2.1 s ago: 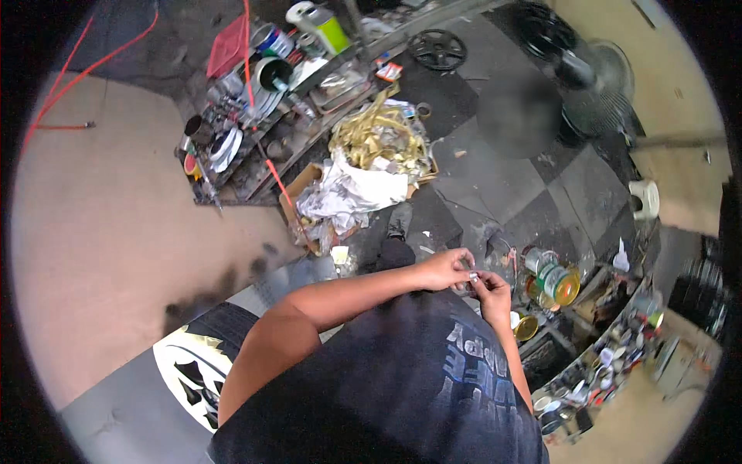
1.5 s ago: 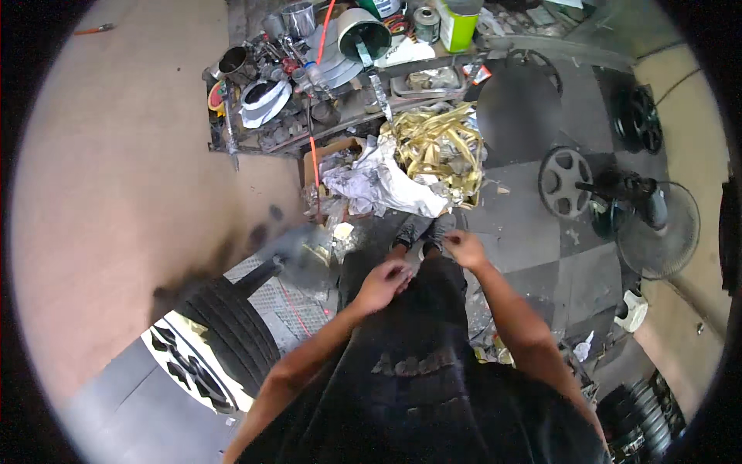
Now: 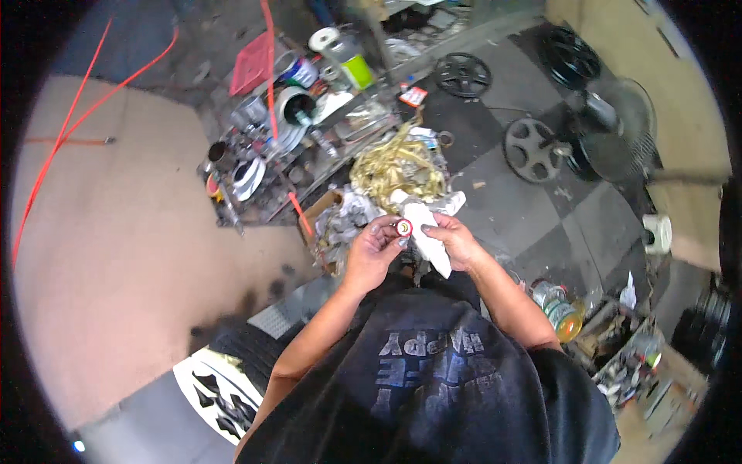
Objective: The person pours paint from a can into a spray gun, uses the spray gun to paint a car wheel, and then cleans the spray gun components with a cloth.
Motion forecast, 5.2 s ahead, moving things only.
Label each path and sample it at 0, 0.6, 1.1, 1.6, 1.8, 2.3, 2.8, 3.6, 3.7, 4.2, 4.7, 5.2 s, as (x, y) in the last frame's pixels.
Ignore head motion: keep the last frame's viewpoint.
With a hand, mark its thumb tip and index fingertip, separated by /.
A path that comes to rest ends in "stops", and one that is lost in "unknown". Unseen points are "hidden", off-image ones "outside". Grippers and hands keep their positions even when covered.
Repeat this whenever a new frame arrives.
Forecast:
white cloth rag: (428, 235) (513, 321) (542, 361) (523, 359) (517, 347) (509, 341) (507, 348) (466, 370) (466, 369) (497, 359) (512, 373) (514, 383)
small red spray gun air cap: (403, 227) (530, 317) (541, 370) (521, 380) (518, 370) (505, 356) (516, 359) (480, 382) (480, 381) (492, 379) (510, 392) (513, 403)
green can with gold lid and red handle: (562, 319) (562, 319) (562, 319) (564, 319) (559, 315) (558, 317) (542, 378) (488, 406) (494, 397) (535, 325) (558, 308) (562, 326)
left hand: (404, 241)/(401, 220) (521, 323)/(534, 313) (561, 338)/(563, 332) (559, 325)/(565, 322) (555, 321)/(562, 315) (559, 321)/(562, 319) (543, 378)/(550, 379) (489, 402)/(496, 405) (494, 394)/(502, 396) (528, 330)/(534, 324) (558, 307)/(560, 306) (537, 383)/(534, 388)
right hand: (424, 228)/(414, 221) (537, 321)/(529, 312) (543, 375)/(542, 365) (521, 387)/(521, 375) (517, 377)/(517, 365) (505, 362)/(503, 351) (517, 362)/(517, 356) (476, 385)/(481, 382) (477, 383)/(481, 380) (489, 384)/(493, 377) (507, 397)/(513, 388) (510, 407)/(515, 400)

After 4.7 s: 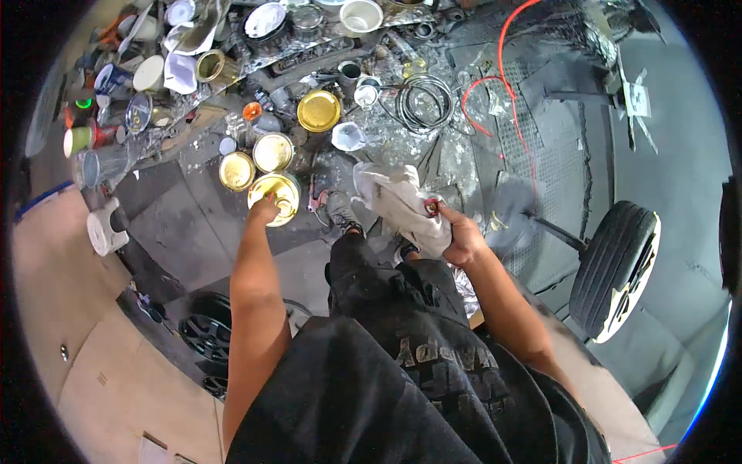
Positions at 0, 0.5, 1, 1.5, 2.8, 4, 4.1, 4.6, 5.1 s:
white cloth rag: (406, 209) (418, 214) (518, 264) (565, 267) (549, 249) (597, 253) (600, 254) (613, 269) (602, 274)
small red spray gun air cap: (431, 208) (439, 201) (522, 240) (574, 243) (556, 219) (636, 252) (638, 251) (640, 238) (627, 236)
left hand: (280, 211)/(269, 198) (378, 203)/(376, 180) (516, 251)/(527, 232) (513, 235)/(512, 231) (552, 236)/(558, 225) (624, 256)/(646, 248) (627, 253)/(649, 249) (630, 242)/(650, 233) (619, 241)/(635, 229)
right hand: (440, 203)/(421, 205) (448, 196)/(432, 199) (534, 237)/(518, 234) (581, 243)/(568, 240) (561, 219)/(553, 215) (629, 218)/(623, 216) (635, 219)/(630, 216) (626, 249)/(638, 239) (621, 244)/(630, 239)

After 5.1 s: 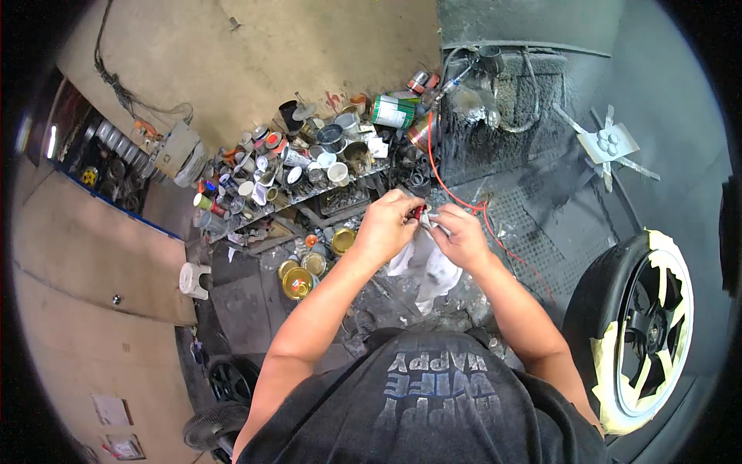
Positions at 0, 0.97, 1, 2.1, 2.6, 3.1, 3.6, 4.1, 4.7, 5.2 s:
white cloth rag: (427, 262) (433, 254) (432, 256) (432, 273) (451, 271) (435, 250) (423, 291) (448, 262) (428, 280) (433, 271)
small red spray gun air cap: (417, 212) (410, 219) (410, 220) (412, 222) (411, 213) (416, 221) (428, 231) (410, 230) (417, 235) (411, 237)
left hand: (413, 220)/(421, 203) (408, 228)/(414, 212) (409, 229)/(415, 213) (410, 234)/(415, 216) (410, 226)/(414, 204) (413, 230)/(417, 209) (414, 238)/(425, 222) (410, 243)/(412, 220) (415, 247)/(422, 223) (409, 250)/(416, 227)
right hand: (432, 226)/(432, 216) (435, 215)/(433, 206) (434, 216)/(432, 205) (426, 232)/(434, 234) (441, 224)/(445, 224) (425, 218)/(433, 215) (429, 235)/(424, 233) (448, 222)/(449, 227) (428, 232)/(430, 228) (427, 244)/(419, 237)

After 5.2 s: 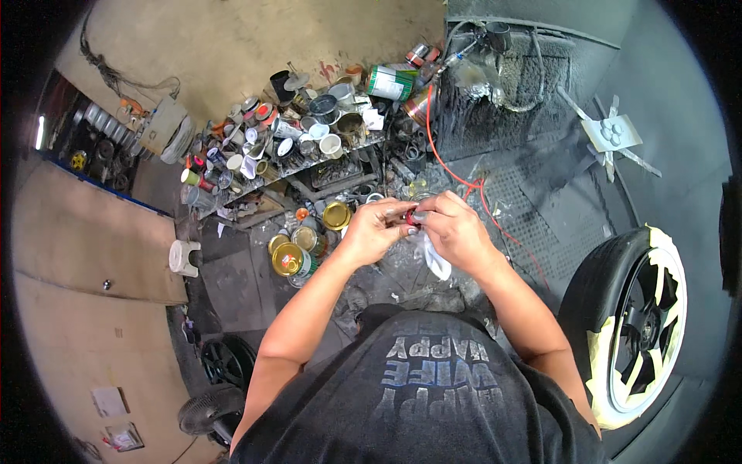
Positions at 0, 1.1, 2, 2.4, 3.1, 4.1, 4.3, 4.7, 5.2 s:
white cloth rag: (435, 255) (430, 250) (435, 261) (447, 252) (428, 257) (394, 236) (369, 233) (337, 208) (373, 215)
small red spray gun air cap: (410, 217) (424, 213) (406, 207) (410, 209) (409, 221) (377, 195) (353, 190) (337, 178) (373, 183)
left hand: (408, 231)/(417, 206) (413, 222)/(427, 206) (405, 217)/(410, 194) (406, 212)/(413, 194) (406, 221)/(418, 205) (376, 195)/(391, 182) (349, 190)/(365, 178) (327, 174)/(336, 171) (365, 178)/(371, 183)
right hand: (429, 226)/(420, 217) (429, 212)/(446, 210) (455, 217)/(460, 207) (458, 220)/(455, 209) (429, 234)/(419, 216) (397, 216)/(382, 195) (387, 217)/(368, 199) (354, 183)/(348, 166) (393, 183)/(393, 172)

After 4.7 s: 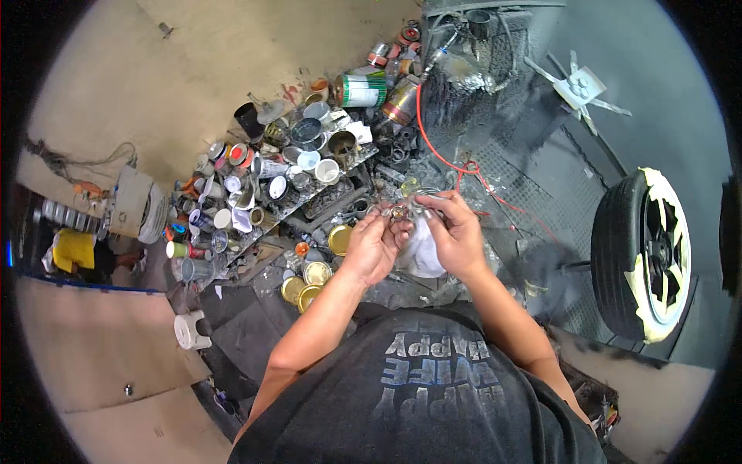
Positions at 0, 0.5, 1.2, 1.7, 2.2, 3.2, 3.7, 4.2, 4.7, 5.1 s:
white cloth rag: (421, 248) (450, 242) (500, 197) (511, 189) (507, 139) (498, 133) (473, 137) (431, 178) (435, 162) (476, 140)
small red spray gun air cap: (398, 213) (429, 206) (477, 187) (488, 155) (492, 119) (506, 120) (464, 122) (420, 169) (424, 153) (466, 137)
metal spray gun with cup: (463, 27) (463, 27) (463, 27) (463, 27) (463, 27) (463, 27) (463, 27) (469, 36) (504, 71) (509, 94)
left hand: (385, 212)/(394, 206) (419, 204)/(426, 207) (474, 175)/(479, 175) (489, 152)/(490, 154) (486, 116)/(489, 119) (504, 120)/(506, 124) (468, 127)/(471, 132) (417, 165)/(426, 166) (419, 150)/(427, 148) (466, 125)/(475, 125)
right hand: (429, 216)/(421, 200) (461, 204)/(457, 193) (496, 175)/(494, 170) (498, 150)/(500, 153) (515, 111)/(515, 114) (520, 106)/(519, 105) (483, 75)/(483, 74) (456, 39)/(465, 53) (505, 84)/(498, 84) (512, 128)/(500, 125)

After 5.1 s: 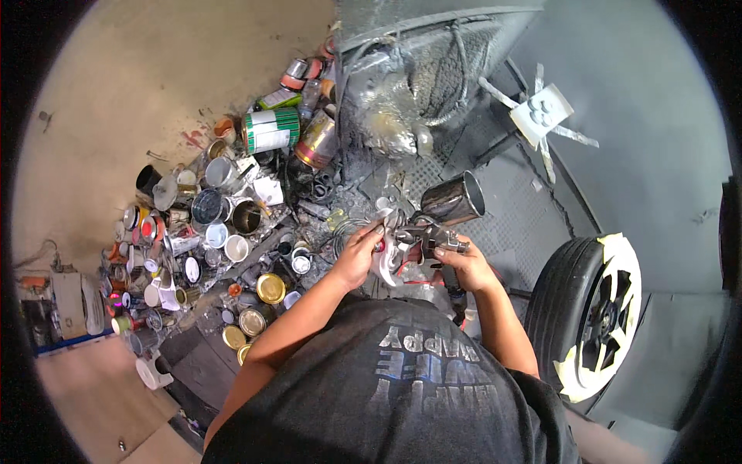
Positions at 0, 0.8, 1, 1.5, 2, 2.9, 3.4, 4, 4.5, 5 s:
white cloth rag: (391, 249) (357, 251) (387, 258) (412, 250) (415, 244) (394, 234) (404, 260) (420, 248) (392, 270) (423, 240)
metal spray gun with cup: (436, 235) (450, 250) (454, 242) (459, 233) (458, 234) (470, 244) (478, 234) (473, 229) (451, 253) (468, 243)
left hand: (379, 229)/(392, 225) (407, 253)/(411, 258) (384, 240)/(393, 233) (415, 254)/(413, 220) (418, 244)/(415, 222) (437, 238)/(431, 232) (394, 213)/(404, 215) (427, 230)/(430, 213) (413, 242)/(416, 258) (424, 246)/(423, 220)
right hand: (437, 255)/(423, 242) (457, 264)/(437, 255) (464, 255)/(442, 246) (469, 240)/(440, 242) (465, 241)/(437, 242) (466, 260)/(448, 246) (482, 245)/(456, 235) (481, 238)/(453, 237) (439, 277)/(431, 262) (460, 253)/(445, 241)

